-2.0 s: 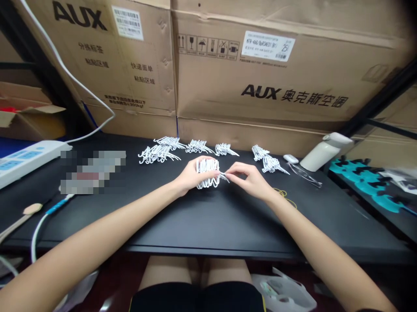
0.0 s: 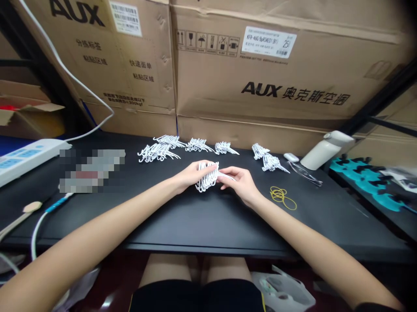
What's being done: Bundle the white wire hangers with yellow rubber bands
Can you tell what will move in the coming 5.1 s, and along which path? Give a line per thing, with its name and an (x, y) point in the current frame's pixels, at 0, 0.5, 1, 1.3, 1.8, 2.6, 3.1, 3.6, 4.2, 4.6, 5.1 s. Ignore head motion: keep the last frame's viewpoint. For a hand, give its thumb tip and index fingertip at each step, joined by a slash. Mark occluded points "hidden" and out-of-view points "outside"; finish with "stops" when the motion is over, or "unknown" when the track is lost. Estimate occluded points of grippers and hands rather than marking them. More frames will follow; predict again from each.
left hand: (219, 166)/(219, 170) (218, 164)/(217, 168) (220, 172)/(219, 167) (219, 171)/(218, 166) (221, 171)/(219, 166) (217, 167)/(215, 161) (222, 174)/(220, 165) (221, 168)/(219, 166) (215, 160)/(218, 169) stops
right hand: (218, 178)/(219, 174) (218, 181)/(219, 177) (218, 182)/(215, 179) (217, 183)/(214, 178) (217, 182)/(217, 180) (219, 178)/(223, 177) (221, 177)/(226, 185) (217, 178)/(218, 188) (214, 184)/(221, 195) (216, 183)/(221, 193) (211, 192)/(219, 193)

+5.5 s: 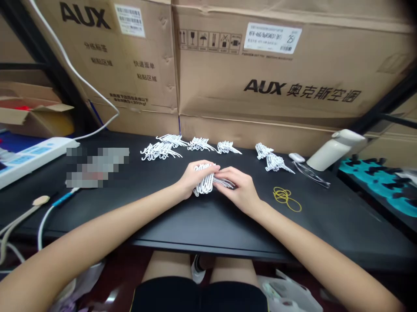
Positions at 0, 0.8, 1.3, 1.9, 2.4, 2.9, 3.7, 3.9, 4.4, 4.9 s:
left hand: (221, 168)/(218, 169) (218, 167)/(223, 168) (217, 170)/(224, 171) (222, 178)/(224, 171) (221, 173)/(223, 169) (221, 168)/(225, 168) (223, 177)/(223, 170) (222, 175)/(223, 168) (221, 172)/(225, 167) (221, 171)/(223, 171)
right hand: (216, 184)/(213, 181) (224, 174)/(221, 172) (223, 179)/(219, 176) (219, 183)/(215, 179) (222, 183)/(217, 182) (222, 183)/(216, 182) (223, 181)/(218, 182) (222, 180)/(216, 177) (222, 178)/(219, 177) (219, 182)/(216, 179)

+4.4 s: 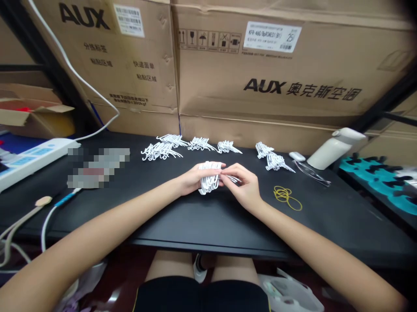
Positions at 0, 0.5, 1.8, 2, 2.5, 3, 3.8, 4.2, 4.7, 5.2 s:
right hand: (223, 177)/(219, 177) (220, 182)/(217, 179) (218, 184)/(217, 180) (218, 183)/(217, 181) (219, 182)/(217, 177) (220, 181)/(217, 176) (222, 180)/(219, 181) (221, 179)/(217, 176) (268, 191)/(278, 193) (272, 192)/(281, 198)

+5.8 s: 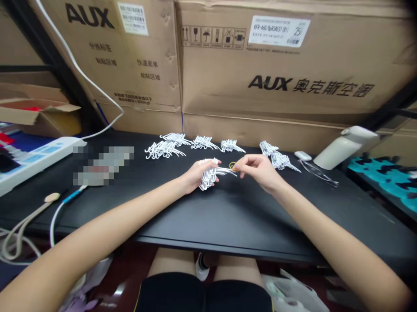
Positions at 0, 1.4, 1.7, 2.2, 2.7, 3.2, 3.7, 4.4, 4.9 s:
yellow rubber band: (233, 166) (238, 173) (233, 172) (221, 176) (219, 181) (220, 176) (219, 177) (218, 175) (217, 178)
left hand: (218, 167)/(222, 163) (219, 166)/(221, 161) (221, 169)/(223, 163) (223, 169)/(225, 161) (222, 167)/(222, 157) (221, 164)/(220, 156) (219, 163)/(219, 155) (216, 160)/(213, 155) (216, 161)/(215, 156)
right hand: (236, 167)/(239, 171) (247, 164)/(245, 168) (231, 182)/(229, 162) (219, 184)/(224, 169) (214, 192)/(228, 190) (222, 186)/(225, 180) (223, 188)/(222, 190) (218, 186)/(217, 184) (222, 195)/(217, 200)

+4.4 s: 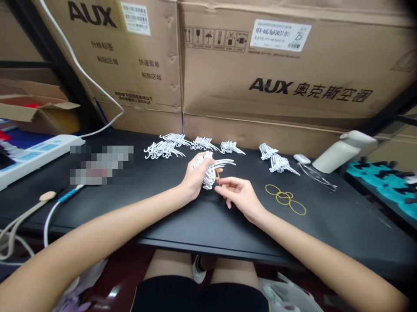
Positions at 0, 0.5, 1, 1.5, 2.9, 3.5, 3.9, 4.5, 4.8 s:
bunch of white wire hangers: (209, 171) (210, 172) (212, 177) (217, 182) (223, 183) (229, 187) (227, 187) (229, 187) (231, 185)
yellow rubber band: (218, 176) (216, 179) (225, 187) (230, 182) hidden hidden hidden hidden hidden
left hand: (216, 161)/(213, 155) (216, 161)/(215, 156) (222, 169)/(223, 164) (226, 182)/(231, 178) (234, 196)/(229, 178) (233, 197)/(234, 188) (228, 196)/(224, 194) (232, 198)/(232, 185) (231, 200)/(231, 180)
right hand: (217, 187)/(217, 185) (222, 197)/(216, 201) (237, 180)/(234, 180) (240, 168)/(242, 175) (226, 194)/(227, 173) (219, 190)/(224, 181) (216, 192)/(224, 182) (219, 190)/(226, 183) (222, 195)/(227, 181)

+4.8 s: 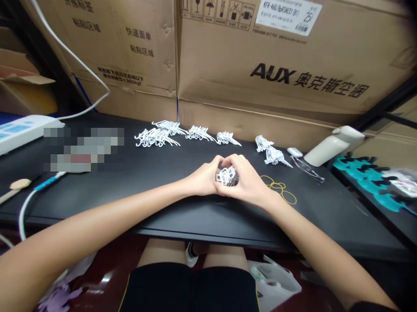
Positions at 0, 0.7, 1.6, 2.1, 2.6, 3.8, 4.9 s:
bunch of white wire hangers: (227, 176) (226, 171) (228, 176) (233, 177) (234, 181) stops
left hand: (227, 191)/(227, 171) (232, 179)/(231, 162) (231, 183)/(230, 165) (232, 175)/(232, 168) (231, 180)/(228, 175) (227, 180)/(227, 177) (228, 184)/(227, 170)
right hand: (218, 185)/(223, 172) (236, 165)/(233, 158) (236, 164)/(231, 161) (237, 161)/(231, 160) (231, 168)/(227, 169) stops

